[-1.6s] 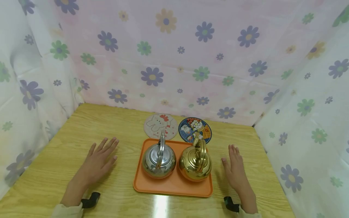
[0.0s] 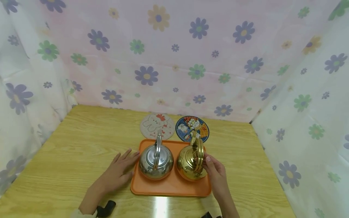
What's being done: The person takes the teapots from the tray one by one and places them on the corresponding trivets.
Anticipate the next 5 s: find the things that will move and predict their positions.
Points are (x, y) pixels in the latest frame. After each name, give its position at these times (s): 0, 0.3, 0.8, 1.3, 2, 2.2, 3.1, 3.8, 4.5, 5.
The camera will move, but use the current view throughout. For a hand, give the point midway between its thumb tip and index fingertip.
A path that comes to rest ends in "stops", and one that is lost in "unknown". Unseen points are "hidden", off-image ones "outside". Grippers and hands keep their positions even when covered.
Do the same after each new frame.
gold metal teapot: (192, 162) (192, 162) (192, 162) (192, 161) (192, 160) (192, 159) (191, 152) (192, 150) stops
right hand: (200, 155) (197, 154) (194, 154) (195, 155) (194, 154) (194, 152) (194, 145) (195, 142) (197, 139) (197, 138)

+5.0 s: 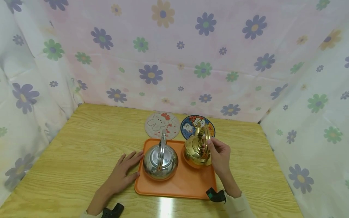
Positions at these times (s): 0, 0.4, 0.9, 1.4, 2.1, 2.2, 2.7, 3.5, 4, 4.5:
gold metal teapot: (197, 150) (196, 150) (196, 148) (195, 146) (195, 145) (194, 144) (195, 143) (196, 140) (196, 138) (196, 136)
right hand: (202, 139) (201, 138) (201, 137) (200, 134) (199, 132) (200, 132) (200, 130) (201, 128) (200, 126) (201, 125)

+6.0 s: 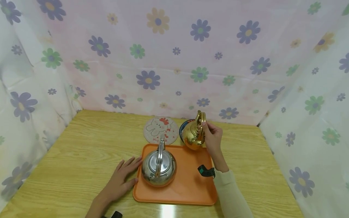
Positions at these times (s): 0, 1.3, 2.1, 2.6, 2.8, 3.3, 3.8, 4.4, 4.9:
right hand: (198, 122) (198, 117) (198, 118) (198, 119) (198, 119) (198, 120) (199, 120) (202, 124) (202, 128)

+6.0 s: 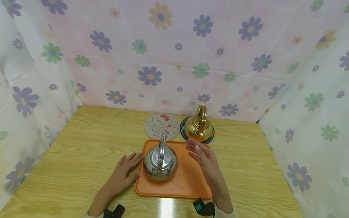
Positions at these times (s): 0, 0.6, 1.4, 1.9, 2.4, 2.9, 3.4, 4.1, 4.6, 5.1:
silver metal teapot: (160, 161) (160, 161) (160, 161) (160, 161) (159, 162) (159, 162) (159, 162) (160, 157) (162, 152) (163, 150)
right hand: (188, 143) (182, 152) (168, 153) (160, 154) (156, 153) (153, 154) (153, 154) (154, 149) (157, 144) (158, 141)

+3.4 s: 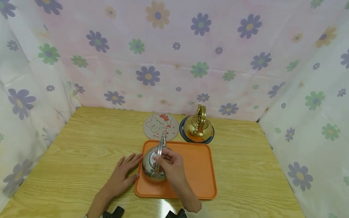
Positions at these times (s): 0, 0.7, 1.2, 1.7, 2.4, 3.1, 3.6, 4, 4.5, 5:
silver metal teapot: (158, 163) (159, 158) (161, 153) (163, 151) (163, 150) (163, 146) (163, 144) (163, 143) (162, 141) (162, 139)
right hand: (152, 155) (153, 150) (156, 145) (157, 142) (159, 139) (160, 137) (160, 135) (159, 135) (158, 134) (159, 132)

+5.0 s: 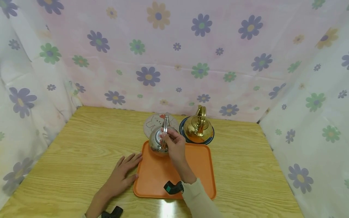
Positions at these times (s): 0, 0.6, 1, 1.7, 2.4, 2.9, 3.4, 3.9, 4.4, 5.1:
silver metal teapot: (162, 139) (162, 137) (162, 137) (162, 135) (162, 133) (163, 131) (162, 129) (161, 127) stops
right hand: (159, 132) (159, 130) (159, 129) (159, 127) (159, 124) (160, 121) (159, 119) (158, 117) (158, 114) (155, 113)

